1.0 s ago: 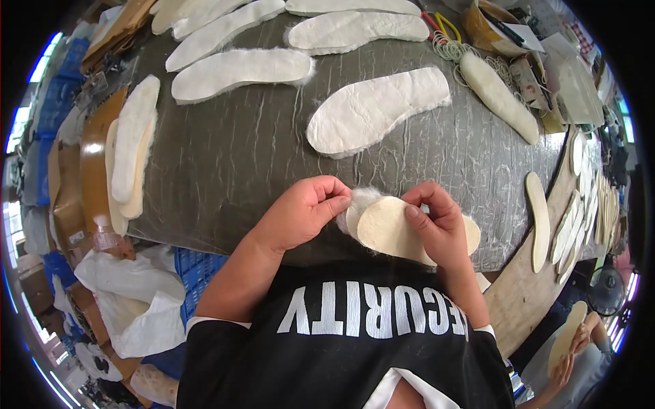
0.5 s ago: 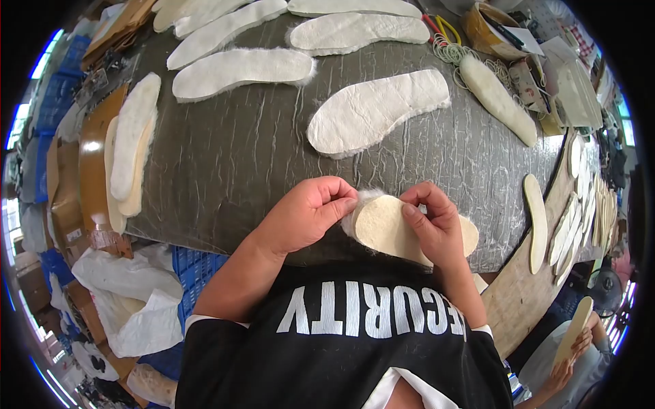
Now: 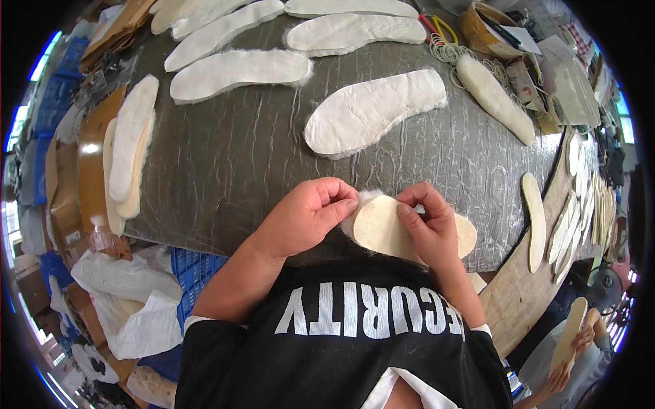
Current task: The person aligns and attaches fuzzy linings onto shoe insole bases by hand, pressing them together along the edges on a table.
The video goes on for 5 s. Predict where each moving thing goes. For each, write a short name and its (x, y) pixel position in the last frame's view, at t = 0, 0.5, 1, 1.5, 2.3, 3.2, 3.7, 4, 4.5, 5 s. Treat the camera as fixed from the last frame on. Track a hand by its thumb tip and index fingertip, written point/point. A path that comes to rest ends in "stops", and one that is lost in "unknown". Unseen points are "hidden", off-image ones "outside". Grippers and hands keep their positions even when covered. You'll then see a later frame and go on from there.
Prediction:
cream insole base with fuzzy white lining: (407, 228) (405, 232) (403, 230) (400, 239) (405, 242) (400, 251) (399, 248) (397, 248) (397, 254) (399, 254)
left hand: (353, 204)/(360, 204) (352, 205)/(354, 210) (361, 204)/(360, 203) (366, 214)/(361, 220) (383, 231)/(368, 228) (379, 229)/(380, 225) (381, 236)/(388, 217) (374, 253)/(378, 235) (385, 260)/(392, 250) (388, 245)/(392, 240)
right hand: (396, 210)/(397, 202) (392, 217)/(398, 210) (389, 221)/(401, 216) (380, 248)/(395, 246) (406, 247)/(413, 225) (396, 221)/(393, 222) (398, 253)/(400, 236) (396, 261)/(402, 248) (400, 252)/(404, 250) (400, 244)/(402, 240)

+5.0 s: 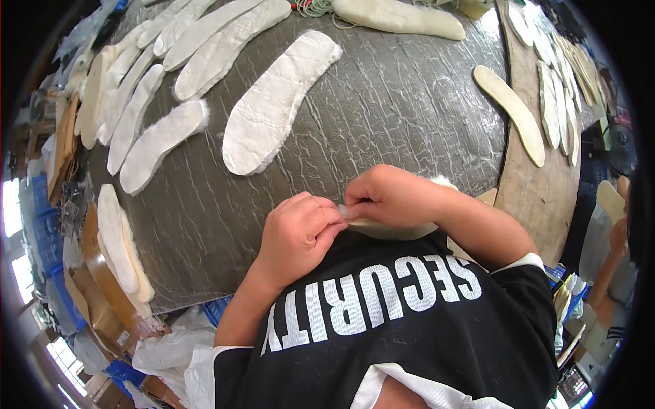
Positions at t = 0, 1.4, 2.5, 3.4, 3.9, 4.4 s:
cream insole base with fuzzy white lining: (379, 220) (342, 221) (360, 170) (401, 13) stops
white fuzzy insole lining: (274, 100) (274, 100) (274, 100) (280, 99) (335, 145) (326, 180)
left hand: (340, 226)/(337, 221) (304, 239)/(283, 217) (313, 226)/(297, 182) (236, 161)/(234, 156) (289, 123)/(287, 88) (224, 200)/(221, 194)
right hand: (351, 219)/(357, 212) (361, 243)/(340, 218) (370, 184)/(345, 154) (364, 213)/(359, 204) (384, 187)/(406, 141) (519, 138)/(519, 131)

